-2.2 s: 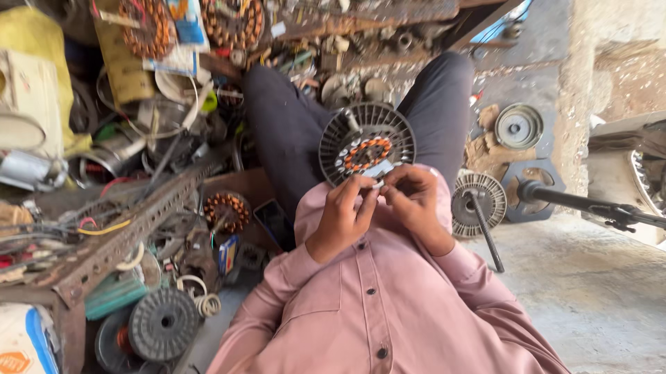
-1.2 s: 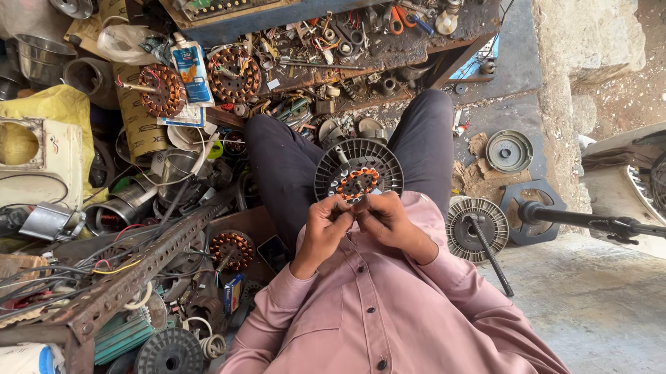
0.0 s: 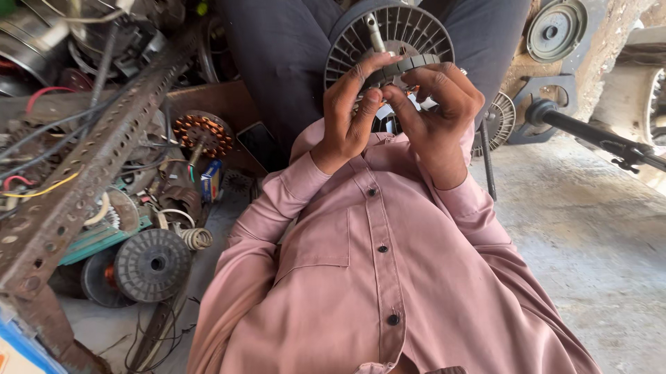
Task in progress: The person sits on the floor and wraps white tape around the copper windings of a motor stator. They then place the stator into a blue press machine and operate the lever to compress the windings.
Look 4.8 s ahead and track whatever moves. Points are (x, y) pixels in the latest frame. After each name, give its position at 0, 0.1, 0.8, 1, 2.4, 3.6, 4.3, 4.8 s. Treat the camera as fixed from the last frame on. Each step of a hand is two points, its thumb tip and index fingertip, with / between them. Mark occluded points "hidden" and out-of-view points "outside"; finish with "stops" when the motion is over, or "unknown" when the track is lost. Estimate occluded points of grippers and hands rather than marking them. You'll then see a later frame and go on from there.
motor stator with copper windings and white slot liners: (396, 71) (391, 68) (381, 76) (381, 78) (386, 81) (386, 81) (398, 83) (397, 71)
small white insulation paper piece: hidden hidden hidden hidden (401, 129) (395, 130) (427, 85) (404, 74)
left hand: (376, 87)/(386, 52) (382, 87)/(381, 48) (388, 82)/(361, 37) (395, 86)/(359, 41) (397, 134)/(395, 130) (391, 139)/(385, 143) (401, 76)/(410, 46) (367, 86)/(377, 51)
right hand: (388, 85)/(407, 80) (395, 87)/(405, 76) (390, 72)/(410, 56) (414, 85)/(427, 67) (399, 131)/(409, 118) (403, 129)/(405, 138) (422, 90)/(437, 88) (397, 79)/(412, 82)

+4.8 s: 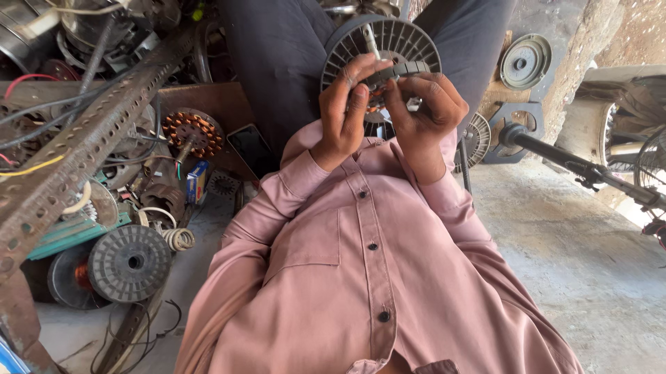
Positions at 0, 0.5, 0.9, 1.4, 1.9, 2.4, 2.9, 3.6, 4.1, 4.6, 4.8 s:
motor stator with copper windings and white slot liners: (388, 76) (381, 81) (375, 80) (386, 79) (380, 73) (378, 81) (378, 81) (378, 81) (378, 81) (408, 91) (412, 78)
small white insulation paper piece: hidden hidden hidden hidden hidden (408, 139) (386, 131) (360, 135) (370, 150) (426, 86) (409, 82)
left hand: (361, 85)/(372, 54) (385, 84)/(370, 47) (379, 83)/(365, 49) (382, 70)/(364, 43) (383, 60)/(372, 56) (394, 130)/(388, 128) (387, 135)/(386, 130) (353, 138)/(344, 142) (360, 147)/(354, 153) (402, 73)/(409, 47) (388, 86)/(395, 66)
right hand: (389, 80)/(402, 83) (398, 86)/(398, 79) (388, 85)/(403, 58) (413, 86)/(426, 77) (386, 135)/(371, 126) (418, 140)/(415, 135) (390, 140)/(393, 126) (380, 145)/(379, 143) (385, 169)/(382, 162) (421, 92)/(435, 92) (406, 90)/(420, 90)

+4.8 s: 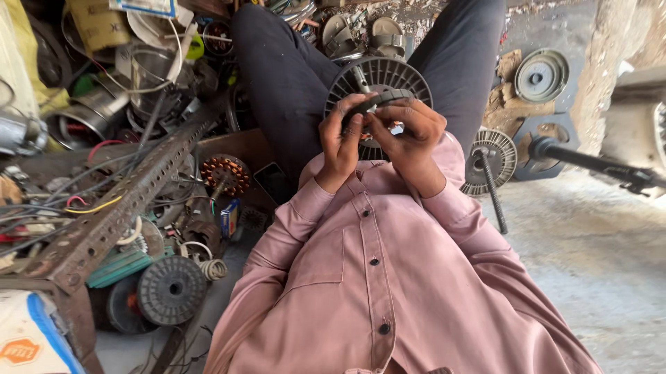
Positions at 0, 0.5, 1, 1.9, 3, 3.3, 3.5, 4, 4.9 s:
motor stator with copper windings and white slot liners: (378, 104) (359, 118) (356, 124) (344, 137) outside stops
left hand: (356, 114)/(361, 96) (367, 115)/(358, 83) (365, 111)/(350, 85) (357, 107)/(338, 82) (325, 87)/(290, 38) (237, 145)/(178, 152) outside outside outside
right hand: (371, 115)/(382, 113) (377, 118)/(376, 109) (374, 108)/(373, 89) (370, 101)/(371, 87) outside unknown

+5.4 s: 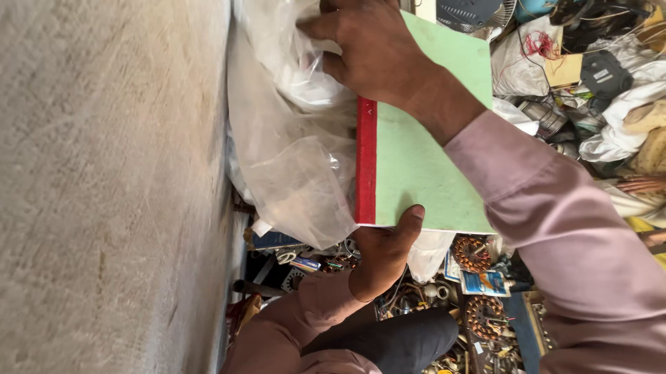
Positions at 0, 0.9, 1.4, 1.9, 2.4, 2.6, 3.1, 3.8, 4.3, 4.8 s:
green notebook with red spine: (425, 130) (422, 150) (315, 146) (284, 141) (255, 152) (255, 152) hidden hidden hidden hidden
bunch of white insulation paper pieces: hidden hidden hidden hidden (462, 277) outside outside outside outside outside
left hand: (418, 213)/(400, 182) (395, 215)/(373, 190) (310, 167)/(285, 155) (268, 174)/(253, 160) (277, 274)/(267, 264) (297, 214)/(283, 209) unknown
right hand: (323, 62)/(311, 36) (432, 91)/(424, 98) (435, 203)/(430, 202) unknown

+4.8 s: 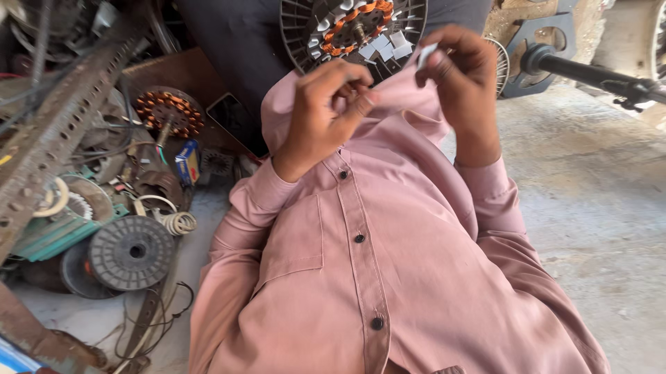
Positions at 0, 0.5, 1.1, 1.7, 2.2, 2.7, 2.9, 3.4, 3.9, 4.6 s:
motor stator with copper windings and white slot liners: (354, 25) (354, 25) (354, 25) (380, 4) (368, 1) (348, 11) (340, 11) outside outside outside
small white insulation paper piece: (427, 55) (360, 86) (366, 99) (378, 13) hidden hidden hidden hidden hidden hidden
left hand: (376, 92)/(367, 83) (356, 88)/(352, 86) (367, 102)/(360, 107) (350, 28)/(355, 2) (357, 28)/outside (362, 31)/outside (359, 30)/outside (354, 41)/outside (341, 36)/(312, 1) (389, 68)/(393, 66)
right hand: (428, 60)/(427, 47) (371, 90)/(374, 96) (378, 118)/(378, 105) (375, 21)/(390, 18) (361, 32)/(383, 15) (367, 17)/outside (362, 14)/outside (423, 13)/outside (420, 50)/(425, 38) (404, 77)/(407, 53)

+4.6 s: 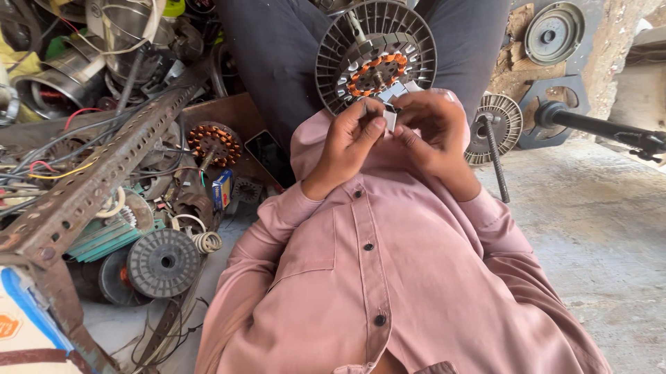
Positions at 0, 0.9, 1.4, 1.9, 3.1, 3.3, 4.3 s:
motor stator with copper windings and white slot liners: (376, 70) (376, 70) (376, 70) (383, 63) (361, 83) (362, 90) (380, 80)
small white insulation paper piece: (390, 121) (384, 126) (378, 126) (388, 70) hidden hidden hidden
left hand: (383, 122)/(388, 121) (380, 124)/(375, 126) (374, 126)/(372, 124) (371, 74)/(377, 43) (358, 83)/(337, 59) (362, 78)/(338, 67) (391, 121)/(386, 112)
right hand: (397, 130)/(398, 110) (391, 124)/(394, 125) (387, 135)/(386, 127) (383, 76)/(396, 72) (373, 81)/(381, 54) (411, 76)/(421, 58) (399, 120)/(402, 121)

